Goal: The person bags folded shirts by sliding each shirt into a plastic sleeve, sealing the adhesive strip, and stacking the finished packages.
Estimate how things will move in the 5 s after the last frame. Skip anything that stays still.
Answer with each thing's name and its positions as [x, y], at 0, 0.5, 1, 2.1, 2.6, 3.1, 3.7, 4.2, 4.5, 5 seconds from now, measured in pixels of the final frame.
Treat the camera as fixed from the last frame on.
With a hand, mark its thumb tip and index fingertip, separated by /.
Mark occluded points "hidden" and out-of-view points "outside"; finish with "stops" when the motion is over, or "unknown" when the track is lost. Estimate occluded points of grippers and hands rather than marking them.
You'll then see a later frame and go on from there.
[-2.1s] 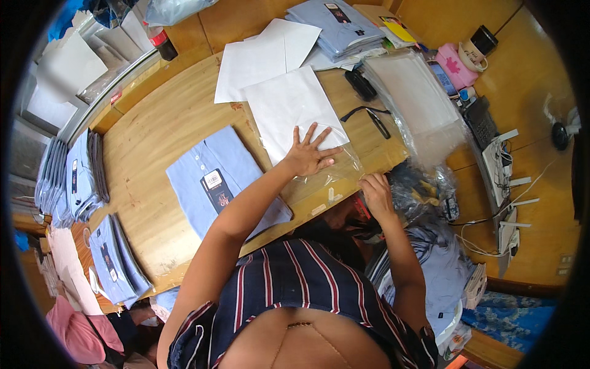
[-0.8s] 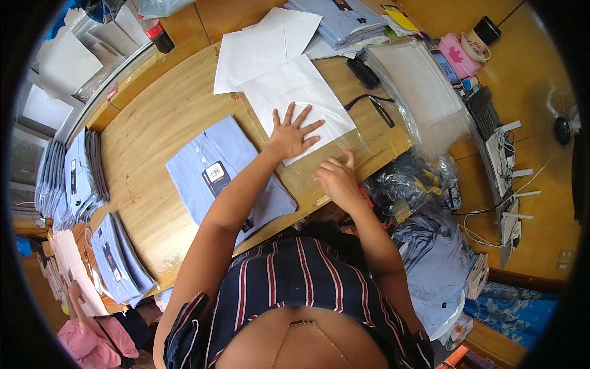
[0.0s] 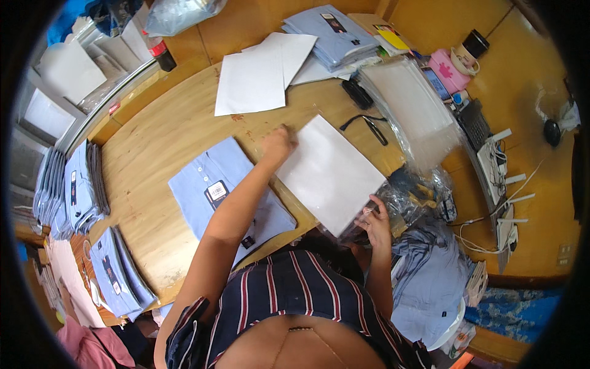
folded light blue shirt with tag: [225, 194] [225, 194] [225, 194] [225, 194] [225, 194] [225, 194] [225, 194] [232, 204] [231, 204] [228, 207]
clear plastic sleeve: [330, 182] [213, 157] [216, 205] [119, 146] [166, 123] [187, 133] [199, 137] [202, 130] [204, 132] [212, 172]
white paper sheet: [330, 173] [358, 109] [272, 70] stops
left hand: [293, 144]/[285, 131] [156, 177]/[155, 182] [161, 232]/[143, 238] [71, 136]/[74, 116] [151, 166]/[149, 168] [173, 183]/[172, 182] [182, 181]/[181, 179] [185, 180]/[185, 180] [184, 178]/[184, 180] [187, 211]/[189, 215]
right hand: [364, 211]/[369, 198] [392, 132]/[405, 118] [243, 171]/[242, 159] [165, 120]/[174, 120] [218, 108]/[209, 104] [236, 134]/[236, 121] [253, 136]/[255, 130] [264, 137]/[265, 131] [262, 140]/[262, 135] [270, 184]/[273, 184]

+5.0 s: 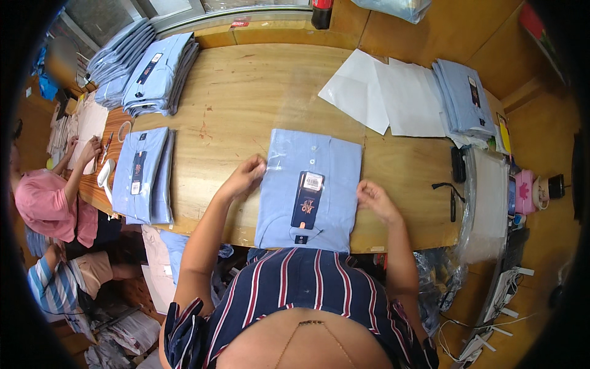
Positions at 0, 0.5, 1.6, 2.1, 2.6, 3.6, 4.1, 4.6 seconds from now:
folded light blue shirt with tag: [310, 190] [288, 171] [308, 190] [335, 104] [313, 129] stops
clear plastic sleeve: [313, 148] [288, 169] [311, 188] [336, 105] [314, 143] [312, 143] [311, 147] [314, 150]
left hand: [266, 166]/[264, 170] [240, 214]/[242, 218] [354, 165]/[354, 155] [270, 96]/[278, 86] [311, 183]/[319, 176] [339, 180]/[358, 168] [318, 184]/[330, 168] [295, 199]/[307, 184]
right hand: [356, 193]/[357, 195] [335, 206]/[335, 206] [373, 246]/[377, 224] [390, 122]/[384, 105] [353, 200]/[354, 186] [323, 201]/[332, 184] [314, 217]/[315, 215] [321, 232]/[318, 224]

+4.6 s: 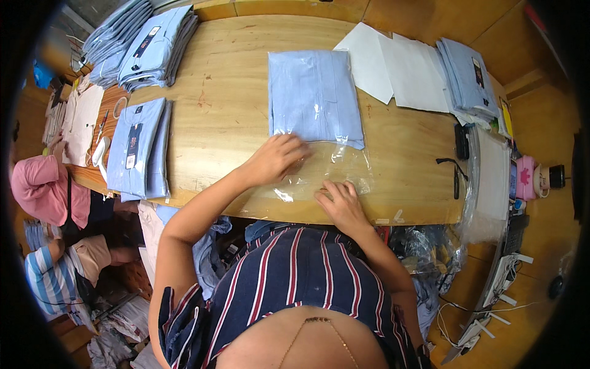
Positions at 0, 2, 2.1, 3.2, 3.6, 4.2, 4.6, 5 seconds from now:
folded light blue shirt with tag: [314, 99] [314, 99] [314, 99] [319, 143] [315, 141] [317, 138] [319, 134] [346, 168]
clear plastic sleeve: [316, 117] [314, 121] [313, 121] [320, 147] [315, 141] [317, 138] [319, 134] [346, 168]
left hand: [297, 167]/[310, 152] [274, 205]/[278, 196] [274, 205]/[278, 197] [272, 193]/[270, 192] [270, 150]/[266, 150] [264, 169]/[251, 154] [269, 180]/[273, 166] [297, 127]/[283, 117]
right hand: [323, 203]/[320, 194] [275, 164]/[271, 142] [274, 166]/[270, 143] [388, 181]/[387, 181] [371, 142]/[370, 144] [371, 162]/[378, 145] [375, 181]/[374, 158] [400, 129]/[409, 119]

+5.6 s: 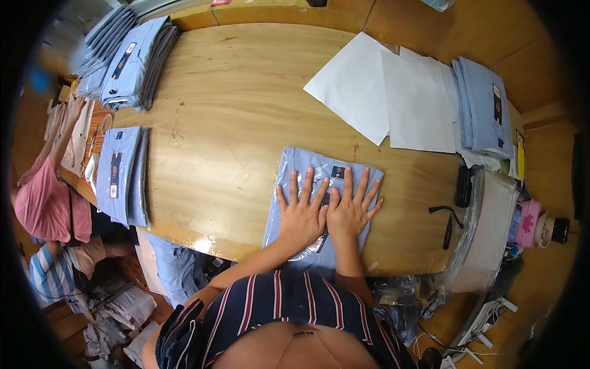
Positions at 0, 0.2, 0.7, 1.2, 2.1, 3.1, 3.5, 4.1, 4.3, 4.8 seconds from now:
folded light blue shirt with tag: [323, 210] [323, 210] [320, 206] [316, 204] [301, 184] [294, 197] [302, 175] [300, 177] [304, 175] [309, 173]
clear plastic sleeve: [323, 210] [323, 210] [320, 206] [316, 204] [302, 182] [295, 200] [302, 175] [300, 177] [304, 175] [309, 173]
right hand: [334, 189]/[349, 169] [334, 188]/[349, 168] [371, 172]/[386, 160] [373, 192]/[380, 174] [348, 194]/[352, 193] [363, 225]/[364, 226] [359, 181]/[361, 183] [329, 202]/[326, 188] [302, 206]/[303, 187] [326, 200]/[351, 185]

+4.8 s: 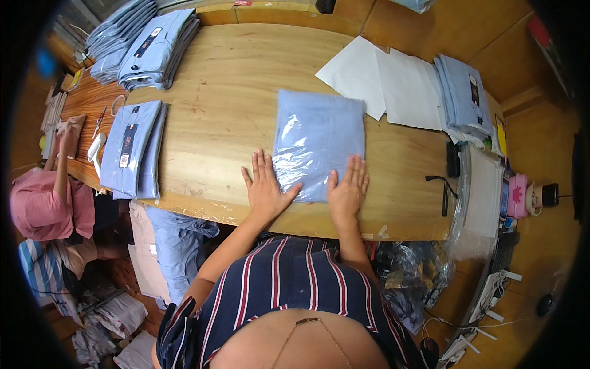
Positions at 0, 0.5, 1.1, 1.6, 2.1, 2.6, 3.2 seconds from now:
folded light blue shirt with tag: [320, 146] [325, 146] [329, 178] [323, 177] [323, 176] [321, 177] [132, 150]
clear plastic sleeve: [320, 146] [325, 146] [329, 178] [323, 177] [323, 176] [321, 177] [132, 150]
left hand: [299, 185]/[267, 156] [274, 185]/[284, 165] [288, 133]/[273, 125] [328, 163]/[326, 141] [325, 158]/[323, 137] [290, 159]/[276, 144] [110, 146]/[102, 135]
right hand: [335, 171]/[356, 157] [347, 207]/[361, 177] [390, 145]/[399, 139] [334, 149]/[343, 134] [332, 145]/[341, 129] [362, 170]/[369, 158] [157, 138]/[166, 119]

